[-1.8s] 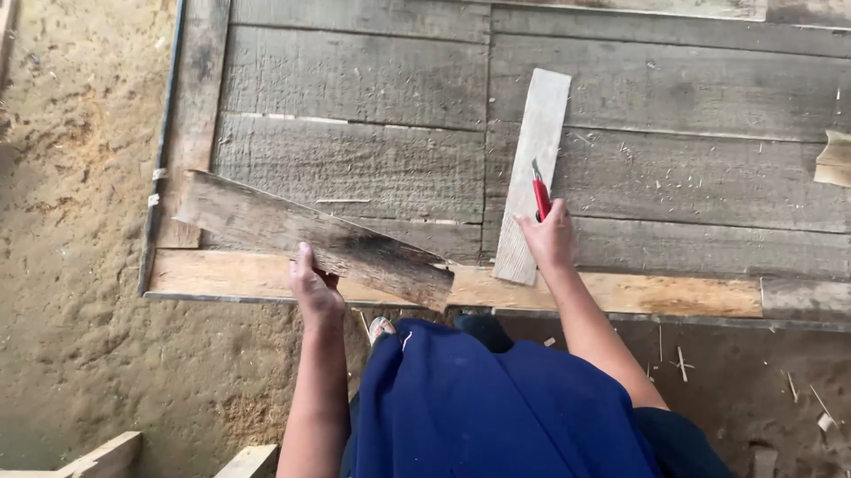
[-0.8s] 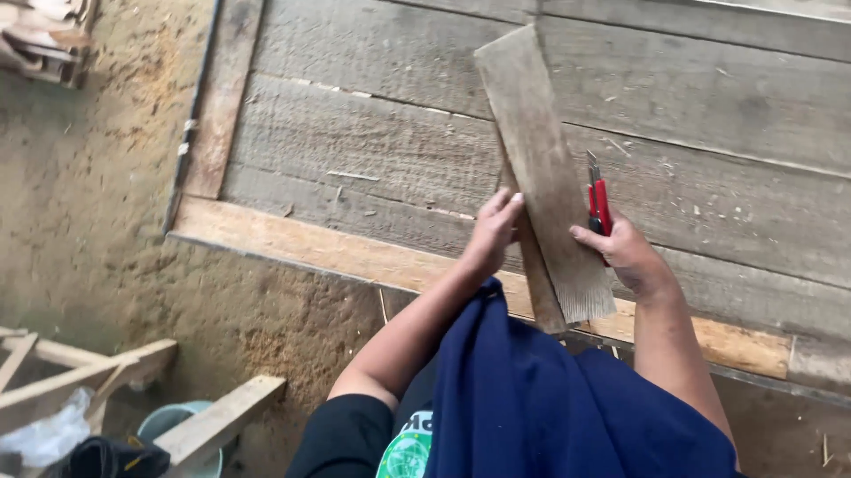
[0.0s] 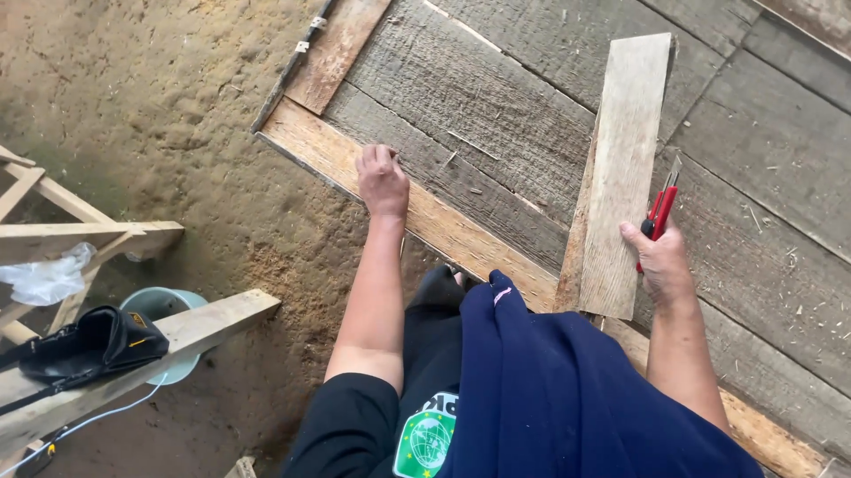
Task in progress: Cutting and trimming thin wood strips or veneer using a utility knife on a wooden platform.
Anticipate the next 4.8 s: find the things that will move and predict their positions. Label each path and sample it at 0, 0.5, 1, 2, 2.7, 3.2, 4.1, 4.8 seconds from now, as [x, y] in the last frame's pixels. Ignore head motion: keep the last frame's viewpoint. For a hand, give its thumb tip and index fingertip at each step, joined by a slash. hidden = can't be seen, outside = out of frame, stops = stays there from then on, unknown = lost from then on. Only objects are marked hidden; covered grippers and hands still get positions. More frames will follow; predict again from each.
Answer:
red utility knife: [661, 210] [639, 194] [637, 205] [641, 210] [670, 234] [654, 237] outside [836, 292]
short pale veneer strip: [625, 175] [602, 156] [600, 168] [607, 172] [640, 198] [623, 198] [821, 275] [809, 259]
short dark veneer strip: [577, 232] [562, 219] [561, 221] [557, 222] [581, 232] [556, 245] [677, 225] [718, 227]
left hand: [387, 157]/[392, 158] [458, 172]/[455, 165] [461, 164]/[459, 157] [476, 188]/[481, 186] [445, 260]/[428, 265] [568, 239]/[565, 216] [699, 277]/[703, 262] [765, 323]/[737, 273]
right hand: [627, 227]/[636, 220] [597, 207]/[620, 197] [600, 223]/[620, 215] [604, 227]/[622, 216] [631, 247]/[650, 239] [611, 243]/[643, 233] [812, 319]/[833, 316] [803, 314]/[815, 302]

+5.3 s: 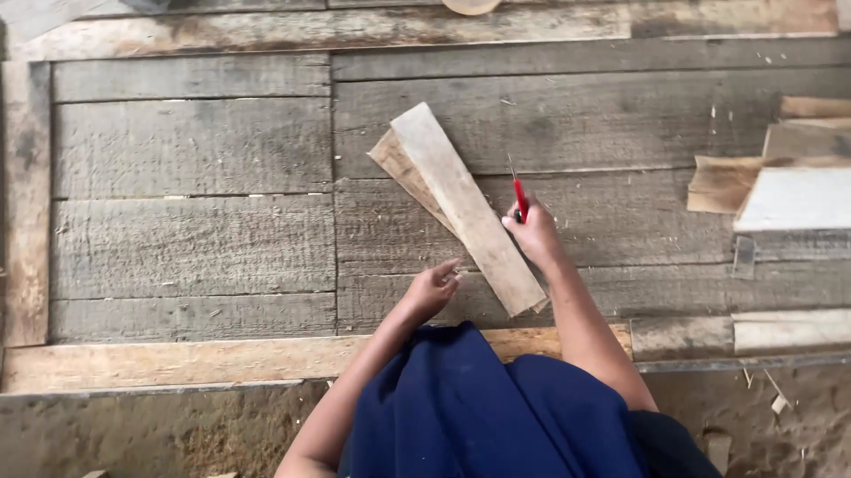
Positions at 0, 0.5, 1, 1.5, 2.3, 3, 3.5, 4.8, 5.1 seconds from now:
red utility knife: [520, 199] [490, 219] [418, 165] outside outside outside outside [404, 154] [419, 163]
short pale veneer strip: [468, 208] [479, 196] [452, 182] stops
long pale veneer strip with dark stain: outside outside outside outside outside outside outside [347, 162] [366, 171]
left hand: [460, 280]/[459, 264] [434, 265]/[438, 253] [317, 144]/[322, 131] outside outside [102, 59]/[107, 45] [112, 69]/[142, 52] [217, 159]/[217, 162] [262, 158]/[212, 132]
right hand: [503, 222]/[512, 215] [488, 246]/[506, 221] [404, 180]/[422, 171] [358, 18]/outside outside outside outside [389, 155]/[414, 182] [411, 174]/[420, 175]

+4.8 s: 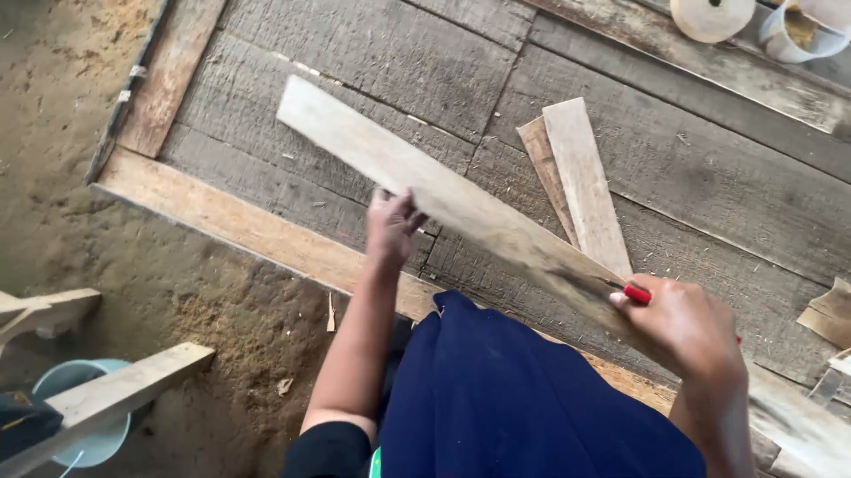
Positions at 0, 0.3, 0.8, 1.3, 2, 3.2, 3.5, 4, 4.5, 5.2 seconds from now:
red utility knife: [636, 292] [608, 268] [594, 254] [619, 276] [674, 248] outside outside outside outside outside
short pale veneer strip: [588, 190] [588, 190] [588, 190] [588, 190] [720, 162] outside outside outside outside outside
long pale veneer strip with dark stain: [545, 252] [545, 252] [544, 243] [553, 261] [542, 289] [766, 428] outside outside outside outside
left hand: [407, 190]/[402, 190] [445, 198]/[411, 159] [451, 199]/[418, 165] [527, 249]/[536, 260] [540, 295]/[546, 290] [736, 400]/[740, 400] outside outside outside outside
right hand: [616, 285]/[632, 326] [597, 279]/[599, 277] [581, 259]/[593, 256] [597, 277]/[613, 293] [660, 259]/[710, 239] outside outside outside outside outside

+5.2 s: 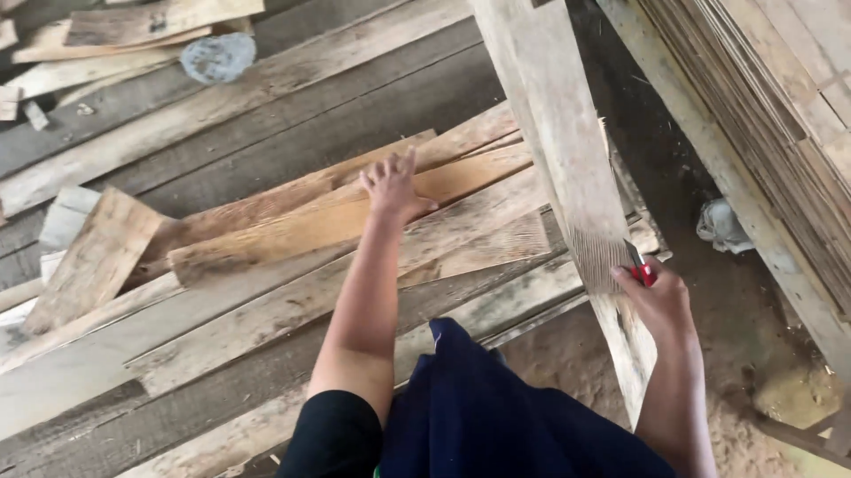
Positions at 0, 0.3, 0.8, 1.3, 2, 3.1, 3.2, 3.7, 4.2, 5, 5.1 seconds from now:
red utility knife: [642, 271] [652, 268] [656, 262] [620, 270] [620, 289] [617, 322] [591, 319] [540, 318] stops
short pale veneer strip: [572, 139] [574, 139] [600, 137] [537, 151] [546, 169] [546, 214] [524, 211] [523, 207] [459, 200] [423, 175] [423, 175]
long pale veneer strip with dark stain: [585, 252] [606, 269] [604, 281] [561, 293] [569, 303] [562, 315] [563, 260] [563, 260] [558, 251] [555, 238] [554, 235]
golden brown veneer strip: [348, 219] [347, 229] [282, 270] [249, 263] stops
speckled whitish veneer strip: [332, 289] [332, 289] [332, 289] [309, 341] [277, 340] [260, 315] stops
light tan veneer strip: [352, 190] [357, 200] [285, 236] [257, 230] stops
left hand: [434, 207]/[410, 145] [421, 214]/[395, 179] [334, 263]/[300, 231] [516, 268]/[528, 248] [507, 262]/[510, 247] [504, 208]/[507, 181] [496, 194]/[480, 164] [544, 243]/[515, 191] [483, 243]/[454, 191] [517, 212]/[513, 180] [516, 211]/[512, 179]
right hand: [618, 274]/[624, 279] [624, 268]/[630, 270] [624, 258]/[637, 272] [588, 271]/[603, 283] [592, 288]/[602, 299] [595, 320]/[601, 325] [571, 320]/[572, 320] [537, 322]/[539, 317] [533, 316]/[554, 298] [528, 316]/[555, 283] [528, 316]/[554, 281]

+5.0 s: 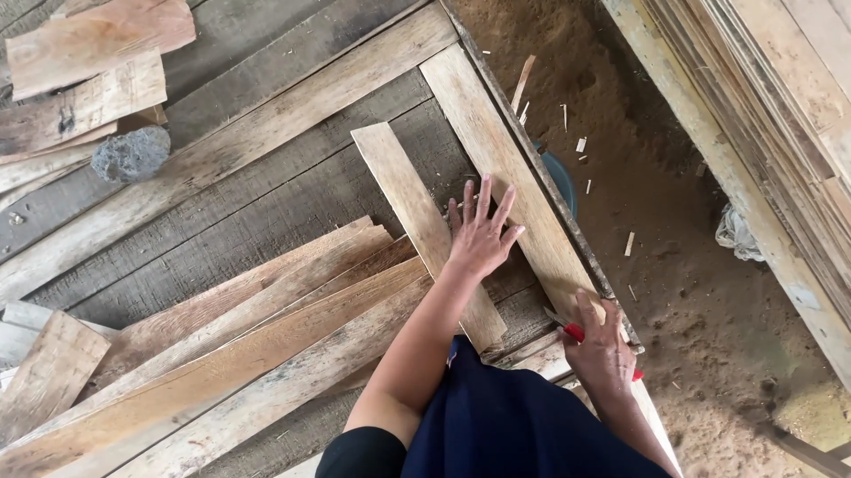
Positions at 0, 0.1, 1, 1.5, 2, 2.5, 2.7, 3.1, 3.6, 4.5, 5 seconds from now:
red utility knife: [574, 332] [575, 332] hidden hidden [530, 243] [452, 337] [524, 344] [525, 343] [539, 345] [562, 349] [589, 348]
short pale veneer strip: [425, 232] [425, 232] [425, 232] [425, 232] [425, 232] [425, 232] [425, 232] [425, 232] [393, 230] [480, 289] [504, 296]
long pale veneer strip with dark stain: [565, 272] [563, 270] [485, 198] [479, 190] [520, 219] [556, 316] [565, 321] [559, 321] [553, 322] [554, 352] [555, 350]
left hand: [523, 224]/[512, 187] [522, 223]/[511, 186] [506, 244]/[498, 219] [505, 244]/[502, 203] [502, 230]/[501, 190] [486, 239]/[494, 208] [516, 265]/[489, 201] [511, 260]/[484, 203] [512, 260]/[495, 205] [492, 284]/[498, 281] [509, 278]/[499, 269]
right hand: [559, 333]/[582, 291] [559, 334]/[581, 291] [456, 108]/[464, 106] [460, 98]/[467, 86] [520, 239]/[532, 233] [438, 351]/[458, 322] [516, 345]/[524, 337] [536, 311]/[538, 319] [424, 338]/[456, 290] [570, 326]/[566, 334] [599, 331]/[625, 310]

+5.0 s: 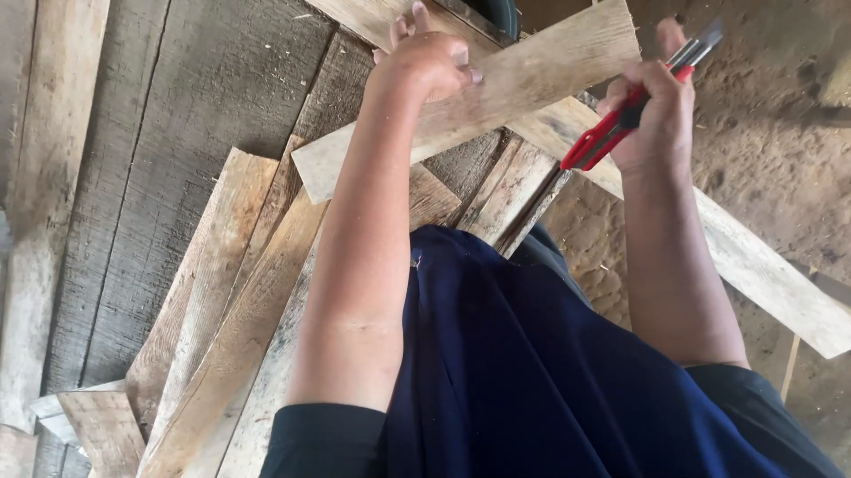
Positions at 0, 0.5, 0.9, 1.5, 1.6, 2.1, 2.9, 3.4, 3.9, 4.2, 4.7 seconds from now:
red utility knife: [628, 110] [587, 140] [537, 145] [521, 151] [529, 158] [506, 149] [525, 185] [536, 198] [512, 203] [582, 157] [563, 122]
short pale veneer strip: [465, 100] [515, 117] [468, 151] [466, 130] [467, 131] [479, 128] [471, 130] [477, 142] [484, 141] [481, 143] [467, 131]
long pale veneer strip with dark stain: [565, 133] [598, 140] [595, 120] [580, 100] [580, 98] [594, 100] [590, 99] [598, 114] [602, 112] [612, 108] [609, 92]
left hand: [475, 76]/[459, 73] [496, 97]/[463, 83] [482, 89]/[459, 76] [474, 77]/[448, 63] [467, 80]/[446, 65] [472, 76]/[464, 63] [476, 87]/[454, 70] [481, 102]/[469, 52] [469, 93]/[467, 57] [466, 86]/[481, 33] [488, 84]/[495, 49]
right hand: [632, 75]/[666, 22] [558, 111]/[564, 109] [498, 133]/[515, 132] [481, 121]/[491, 140] [489, 131]/[496, 150] [501, 144]/[497, 115] [439, 191]/[440, 186] [454, 201]/[446, 188] [515, 212]/[510, 192] [566, 109]/[568, 118] [558, 72]/[566, 78]

